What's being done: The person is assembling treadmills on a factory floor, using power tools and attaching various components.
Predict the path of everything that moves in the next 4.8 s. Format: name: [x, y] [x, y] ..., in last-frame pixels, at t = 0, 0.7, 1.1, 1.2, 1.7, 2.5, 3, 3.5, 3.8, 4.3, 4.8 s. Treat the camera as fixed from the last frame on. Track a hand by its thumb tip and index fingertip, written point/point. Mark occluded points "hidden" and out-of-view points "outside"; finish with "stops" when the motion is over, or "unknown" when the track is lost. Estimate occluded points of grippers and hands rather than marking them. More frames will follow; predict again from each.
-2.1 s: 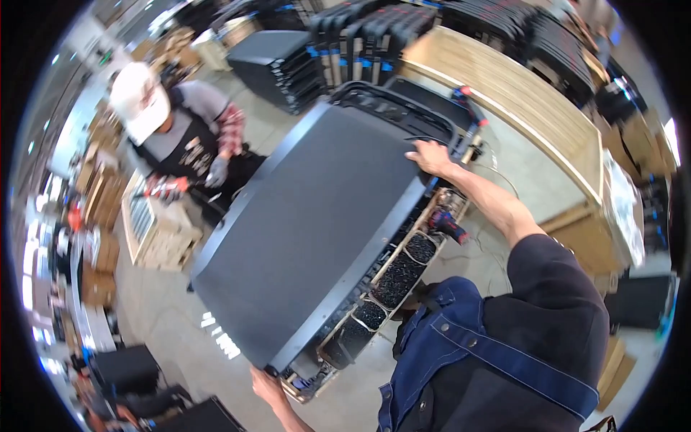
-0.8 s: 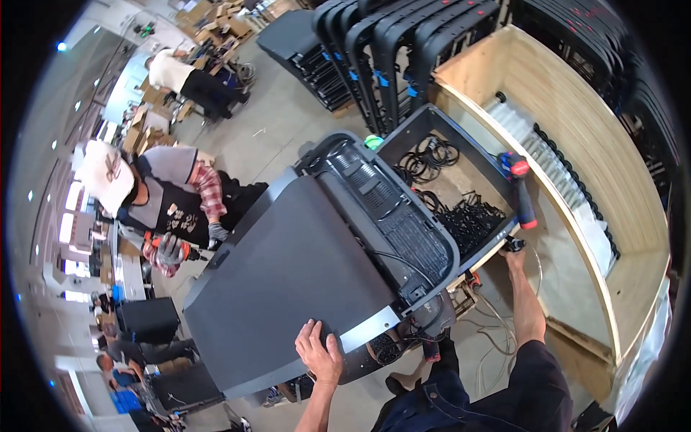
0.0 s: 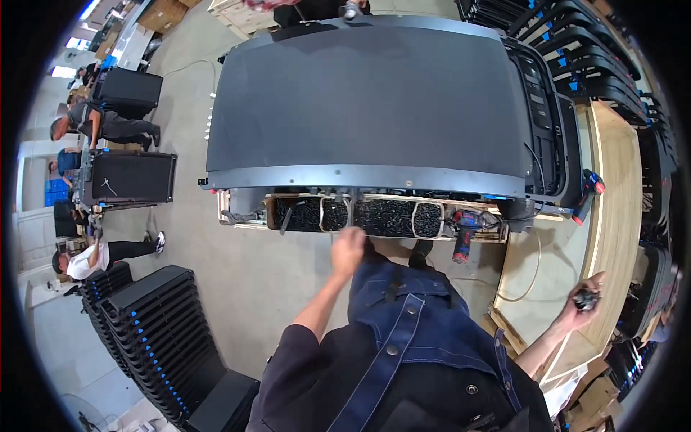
black pneumatic screwdriver: [585, 299] [499, 306] [443, 243] [416, 233] [439, 227] [318, 157] [322, 168] stops
flat silver wrench: hidden hidden hidden hidden hidden hidden hidden [289, 212] [306, 259] [311, 277] [344, 279]
left hand: [364, 235]/[362, 232] [321, 211]/[321, 208] [334, 223]/[344, 221] [340, 234]/[352, 231] [364, 254]/[365, 246] [343, 173]/[360, 178] [307, 183]/[319, 185] [300, 215]/[293, 206] [306, 246]/[310, 240] [306, 244]/[314, 244] [325, 254]/[330, 244]
right hand: [599, 298]/[602, 279] [503, 295]/[525, 274] [451, 231]/[468, 197] [433, 216]/[442, 183] [443, 205]/[448, 181] [319, 166]/[319, 138] [324, 182]/[323, 138] [344, 227]/[343, 218] [349, 228]/[348, 222] [328, 228]/[328, 226] [337, 252]/[334, 243]

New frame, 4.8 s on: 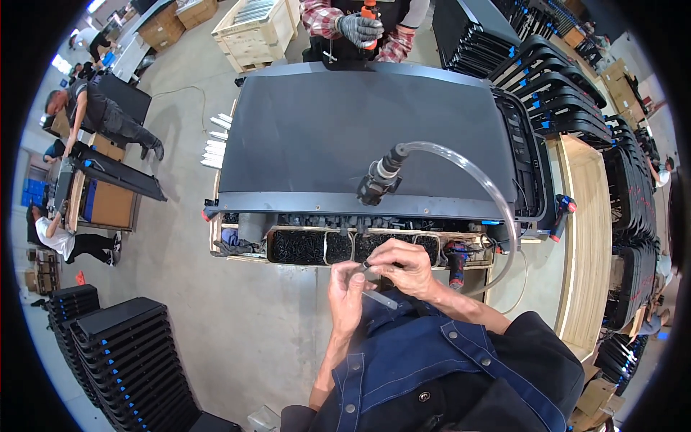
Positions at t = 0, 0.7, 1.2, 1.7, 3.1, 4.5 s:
black pneumatic screwdriver: [379, 179] [379, 179] [376, 171] [390, 175] [401, 164] [529, 247]
flat silver wrench: [377, 297] [362, 290] [365, 248] [373, 242] hidden hidden
left hand: [360, 273]/[359, 266] [374, 247]/[371, 247] [369, 203]/[378, 207] [375, 208]/[374, 207] [318, 240]/[312, 234] [323, 202]/[335, 208]
right hand: [373, 270]/[372, 261] [384, 255]/[379, 246] [349, 196]/[351, 164] [365, 195]/[369, 170] [375, 170]/[392, 146] [533, 259]/[525, 263]

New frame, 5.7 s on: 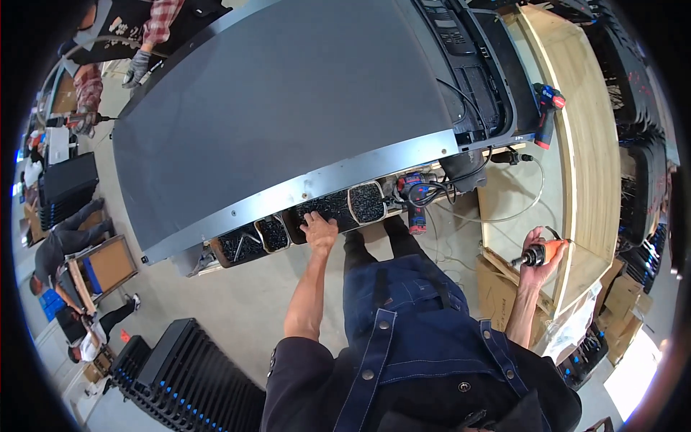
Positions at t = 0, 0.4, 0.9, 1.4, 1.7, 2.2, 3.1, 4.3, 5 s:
orange pneumatic screwdriver: [542, 253] [496, 257] [481, 267] [447, 283] [417, 251] [479, 208] [503, 121] [512, 136] [469, 177]
handful of small screws: hidden hidden [318, 218] [313, 221] [321, 230] [366, 228] [446, 178] [397, 204] [353, 228]
left hand: [327, 219]/[313, 213] [334, 222]/[322, 207] [318, 217]/[319, 209] [306, 218]/[312, 213] [312, 224]/[319, 224] [363, 226]/[373, 220] [436, 152]/[452, 163] [397, 202]/[403, 193] [357, 220]/[360, 213]
right hand: [563, 245]/[552, 237] [517, 242]/[503, 238] [500, 250]/[490, 238] [452, 280]/[471, 227] [410, 249]/[418, 203] [473, 204]/[479, 170] [468, 132]/[473, 96] [481, 154]/[483, 108] [458, 174]/[462, 134]

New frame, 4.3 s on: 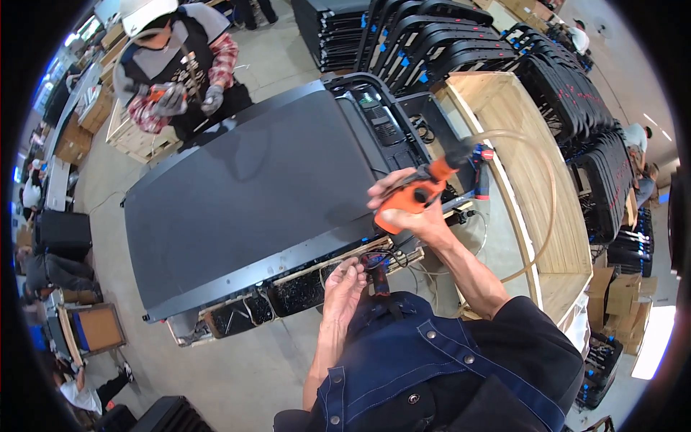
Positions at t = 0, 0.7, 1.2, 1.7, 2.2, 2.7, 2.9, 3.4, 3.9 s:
orange pneumatic screwdriver: [415, 197] [389, 235] [279, 260] [273, 260] [255, 252] [250, 270] [238, 272] [179, 301] [167, 302]
handful of small screws: [352, 269] [319, 289] [301, 278] [287, 297] [257, 308] [249, 312] [240, 312] [230, 306] [228, 326]
left hand: [351, 267]/[356, 260] [322, 282]/[324, 278] [289, 262]/[301, 267] [285, 296]/[294, 284] [259, 302]/[266, 292] [237, 306]/[247, 303] [227, 306]/[235, 304] [214, 292]/[227, 291] [217, 317]/[231, 314]
right hand: [387, 214]/[386, 184] [377, 231]/[380, 205] [258, 272]/[257, 246] [256, 274]/[250, 257] [241, 272]/[234, 242] [239, 279]/[236, 248] [226, 281]/[226, 250] [176, 309]/[168, 288] [169, 311]/[155, 298]

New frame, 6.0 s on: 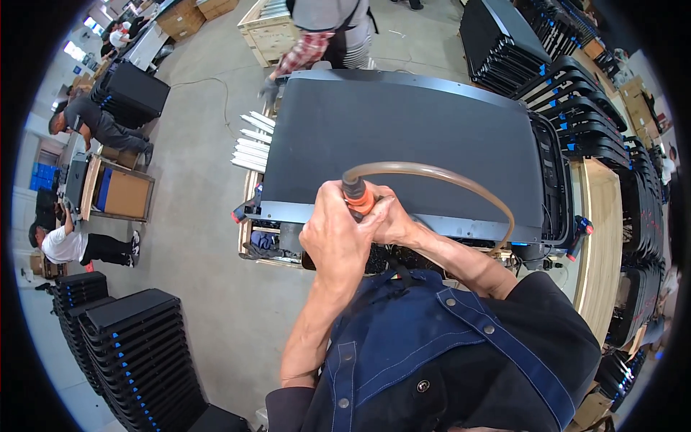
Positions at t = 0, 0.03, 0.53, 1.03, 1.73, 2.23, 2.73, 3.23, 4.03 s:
orange pneumatic screwdriver: [358, 198] [359, 200] [401, 185] [382, 203] [283, 217] [256, 199] [245, 204] [418, 234] [525, 267]
handful of small screws: hidden hidden [320, 250] [324, 262] [287, 247] [292, 234] [301, 257] hidden hidden
left hand: [385, 204]/[346, 191] [386, 205]/[347, 191] [313, 238]/[324, 232] [319, 257]/[324, 249] [279, 236]/[285, 235] [283, 217]/[292, 215] [293, 240]/[306, 241] [348, 262]/[356, 262] [389, 277]/[391, 282]
right hand: [345, 224]/[343, 197] [345, 224]/[344, 198] [369, 209]/[367, 177] [360, 215]/[361, 185] [267, 229]/[277, 199] [244, 209]/[246, 184] [240, 221]/[228, 203] [386, 240]/[414, 219] [520, 267]/[526, 264]

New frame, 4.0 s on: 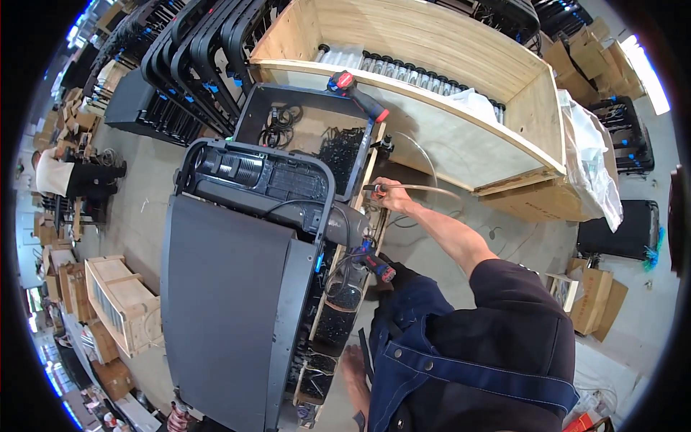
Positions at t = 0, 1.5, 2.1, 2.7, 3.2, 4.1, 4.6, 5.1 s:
steel roller with black pulley: hidden [312, 70] [314, 71] [362, 36] [238, 121] [327, 185] [357, 185] [326, 194]
black rubber drive belt: hidden hidden hidden hidden hidden [269, 113] [346, 165] [317, 180]
left hand: [344, 349]/[351, 346] [308, 63]/[307, 63] [309, 63]/[308, 63] [314, 37]/[317, 38] [236, 165]/[253, 155] [334, 189]/[340, 190] [359, 174]/[345, 174] [318, 188]/[300, 195]
right hand: [375, 201]/[374, 188] [312, 97]/[312, 102] [308, 86]/[312, 91] [418, 62]/[420, 56] [349, 163]/[344, 167] [273, 115]/[280, 121] [350, 158]/[346, 163] [342, 190]/[300, 170]

